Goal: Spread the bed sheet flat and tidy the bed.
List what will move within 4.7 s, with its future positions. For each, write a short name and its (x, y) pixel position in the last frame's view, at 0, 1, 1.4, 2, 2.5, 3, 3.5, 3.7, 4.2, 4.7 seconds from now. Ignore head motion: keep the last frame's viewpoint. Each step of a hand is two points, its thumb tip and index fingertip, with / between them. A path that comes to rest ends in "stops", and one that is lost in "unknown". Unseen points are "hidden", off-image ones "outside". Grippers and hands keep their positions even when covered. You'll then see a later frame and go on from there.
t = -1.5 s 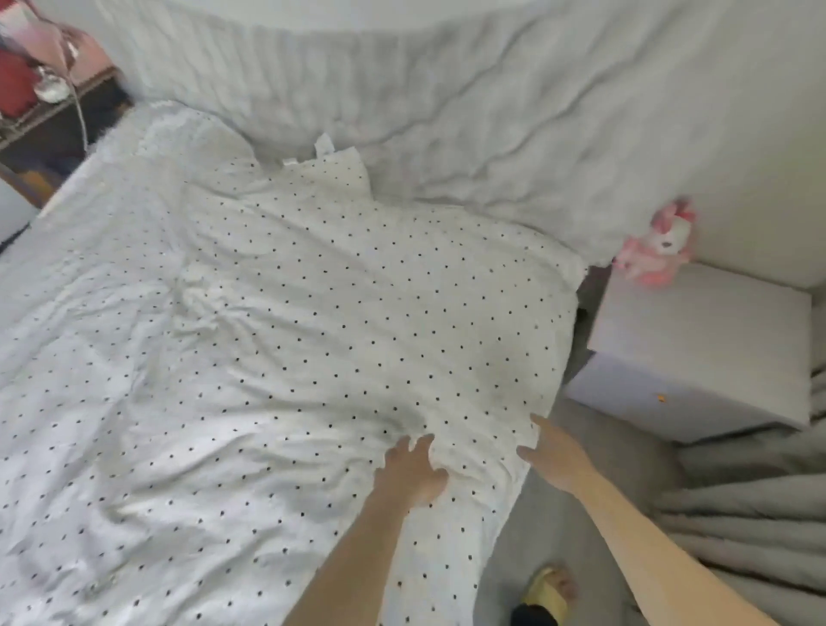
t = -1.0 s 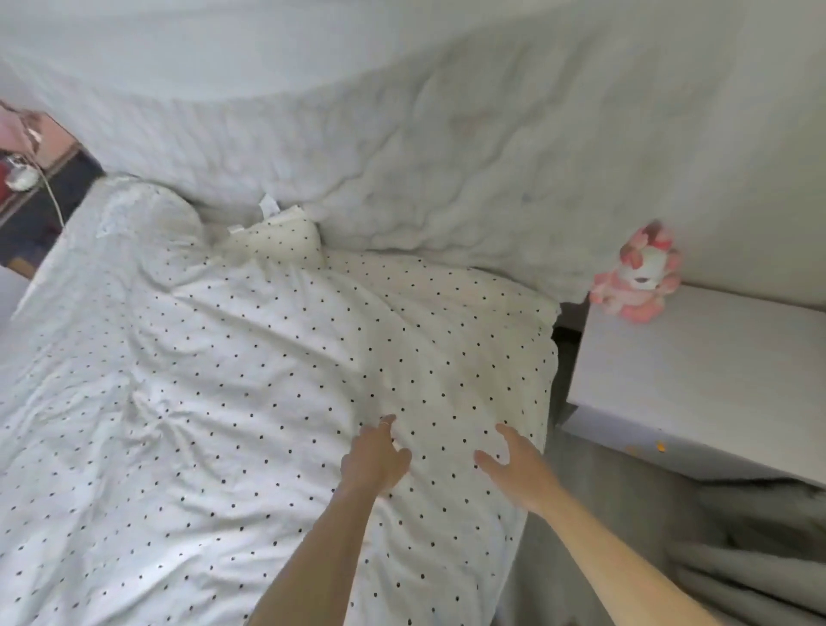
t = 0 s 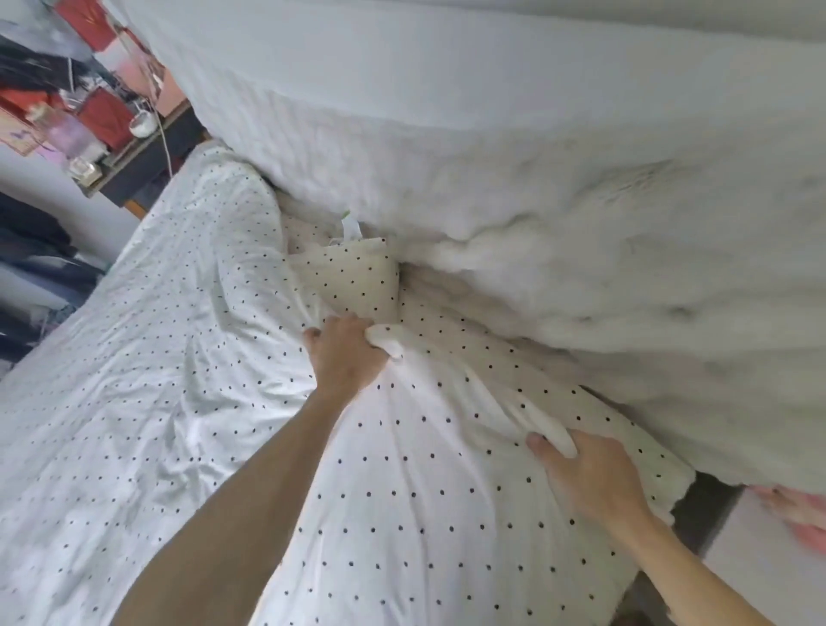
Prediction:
white polka-dot duvet: (219, 426) (350, 377) (367, 360) (375, 401) (242, 398) (209, 355) (243, 349) (246, 352) (306, 469) (277, 605)
left hand: (378, 341)/(378, 340) (560, 403)/(540, 372) (587, 349)/(560, 352) (594, 379)/(580, 358) (407, 335)/(397, 300) (338, 268)/(326, 260) (369, 272)/(352, 254) (377, 331)/(366, 305) (504, 535)/(482, 482) outside
right hand: (533, 432)/(563, 472) (683, 477)/(695, 503) (762, 443)/(747, 476) (665, 472)/(687, 461) (501, 373)/(517, 339) (408, 298)/(429, 297) (430, 299)/(446, 283) (400, 358)/(405, 320) (617, 521)/(669, 519) (662, 606)/(699, 605)

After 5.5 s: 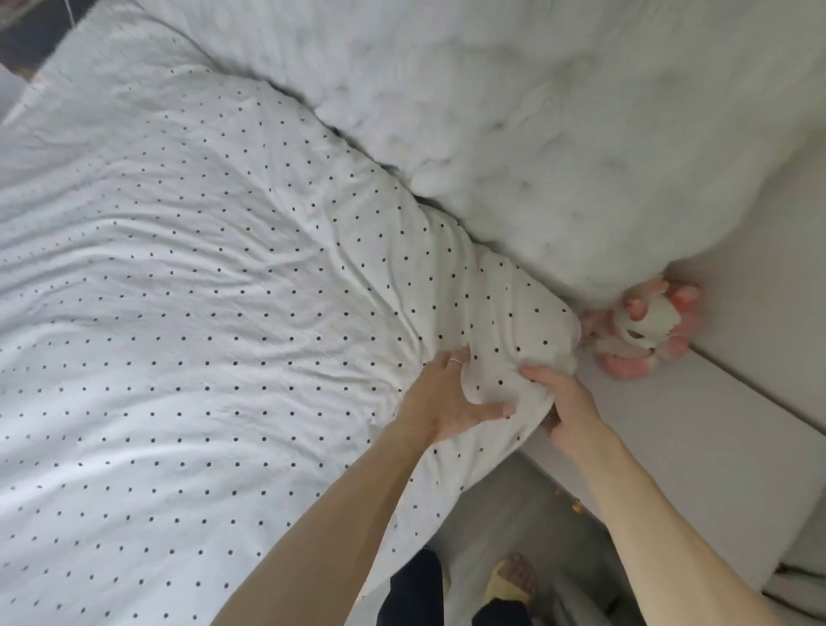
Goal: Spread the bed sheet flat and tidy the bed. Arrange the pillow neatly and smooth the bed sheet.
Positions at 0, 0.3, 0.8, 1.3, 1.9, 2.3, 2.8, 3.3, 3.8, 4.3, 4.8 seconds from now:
white polka-dot duvet: (219, 348) (127, 371) outside outside outside outside outside stops
cream polka-dot pillow: hidden hidden hidden (138, 226) (138, 226) (138, 226) (138, 226) (179, 230) (188, 206) (202, 181) (216, 178)
left hand: (515, 404)/(465, 345) (447, 397)/(448, 352) outside outside outside outside (124, 290)/(124, 279) (122, 253)/(97, 257) (134, 173)/(122, 177) (134, 121)/(139, 125) (144, 109)/(147, 117)
right hand: (517, 373)/(522, 363) (539, 361)/(541, 378) outside/(10, 344) outside outside outside (215, 250)/(267, 249) (235, 204)/(267, 224) (238, 151)/(290, 171) (286, 111)/(306, 125) (287, 107)/(291, 121)

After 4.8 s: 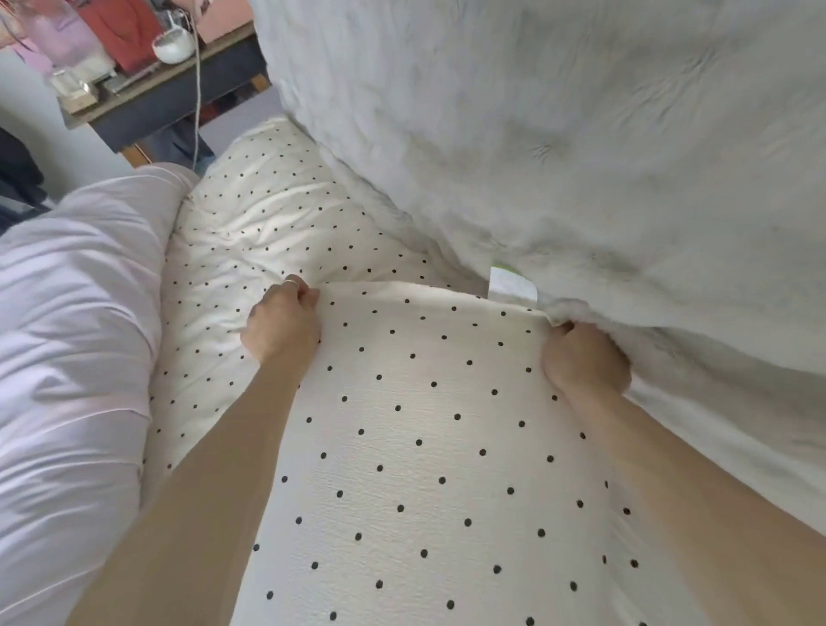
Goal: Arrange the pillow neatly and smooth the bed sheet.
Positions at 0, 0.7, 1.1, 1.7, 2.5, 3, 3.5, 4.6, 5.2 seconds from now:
white polka-dot duvet: (71, 374) (71, 374) (71, 374) (71, 374) (71, 374) (71, 374) (71, 374) outside outside
cream polka-dot pillow: (432, 465) (401, 540) (378, 572) (477, 418) (485, 434) (411, 192) stops
left hand: (305, 287)/(303, 295) (175, 576)/(172, 559) outside (312, 591)/(300, 589) outside outside unknown
right hand: (569, 321)/(559, 334) (551, 549)/(598, 541) outside/(552, 625) (559, 450)/(565, 367) outside outside unknown

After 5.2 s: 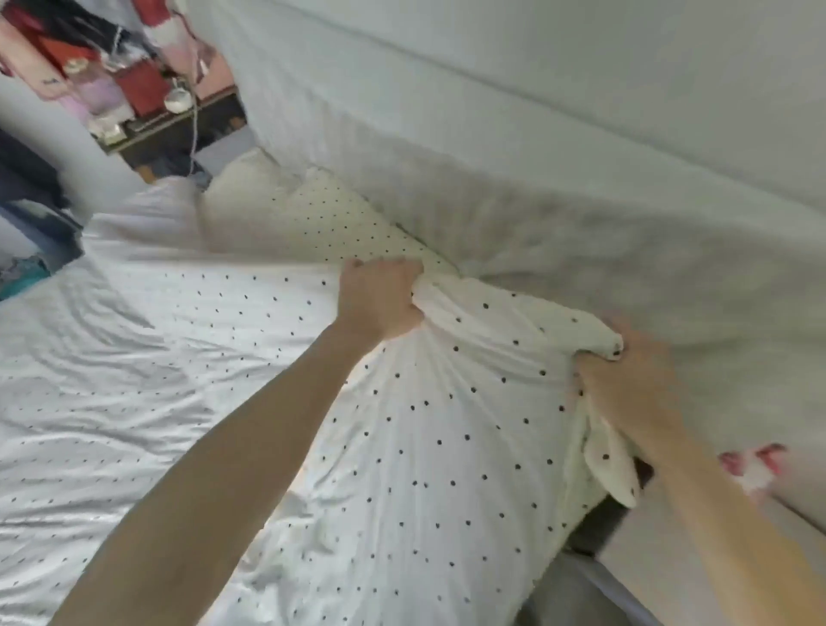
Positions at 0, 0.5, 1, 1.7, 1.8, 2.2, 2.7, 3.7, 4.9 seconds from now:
white polka-dot duvet: (323, 452) (395, 359) (349, 350) (231, 303) (250, 292) (264, 272) (226, 265) (264, 248) (300, 353)
left hand: (411, 302)/(412, 291) (537, 371)/(534, 344) (471, 364)/(477, 334) (365, 253)/(347, 270) (372, 258)/(356, 273) (395, 253)/(390, 253) (321, 237)/(300, 229) (335, 227)/(319, 218) (430, 424)/(417, 395)
right hand: (579, 356)/(568, 344) (604, 449)/(635, 440) (554, 406)/(576, 384) (403, 258)/(420, 250) (408, 250)/(422, 249) (431, 253)/(432, 232) (316, 203)/(325, 187) (351, 242)/(351, 225) (520, 374)/(530, 358)

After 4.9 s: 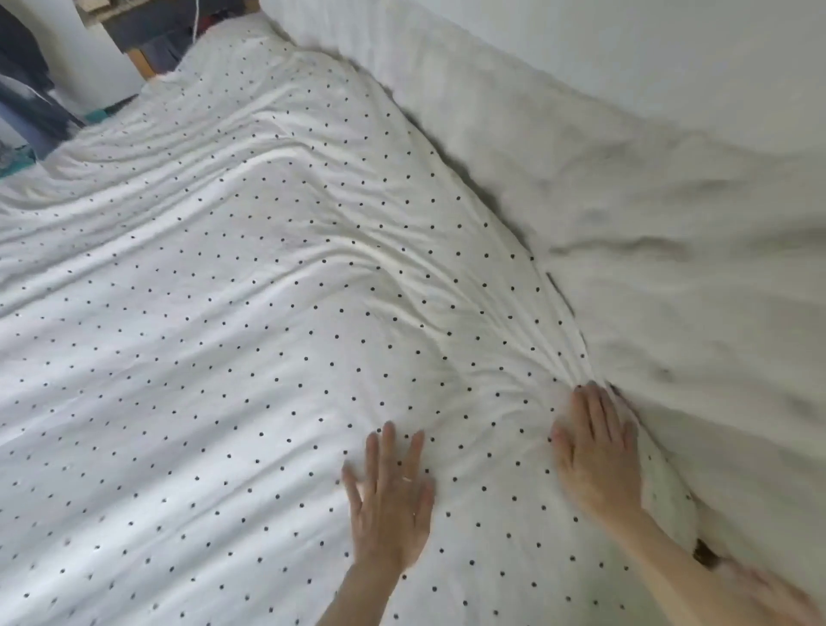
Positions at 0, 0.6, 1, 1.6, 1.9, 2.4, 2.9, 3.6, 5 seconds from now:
white polka-dot duvet: (258, 348) (364, 503) (556, 596) (432, 545) (358, 562) (291, 619) outside outside (740, 595)
left hand: (425, 478)/(412, 434) outside/(553, 602) outside/(667, 601) (507, 617)/(496, 564) outside/(445, 607) outside outside outside outside
right hand: (564, 426)/(580, 399) (710, 555)/(651, 546) outside outside/(559, 616) (660, 558)/(673, 514) outside/(533, 587) outside outside outside

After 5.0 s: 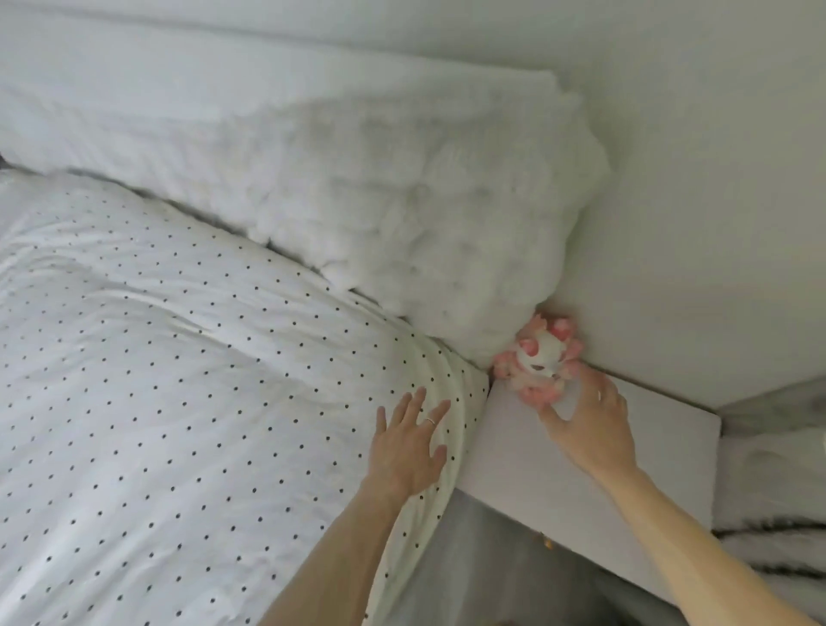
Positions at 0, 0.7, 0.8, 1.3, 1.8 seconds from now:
pink and white plush toy: (538, 360) (536, 365) (536, 368) (581, 388) (574, 414)
left hand: (444, 440)/(445, 393) (432, 390)/(421, 351) stops
right hand: (537, 403)/(577, 364) (530, 350)/(545, 318) (531, 343)/(549, 321) (583, 363)/(620, 363) (569, 393)/(576, 377)

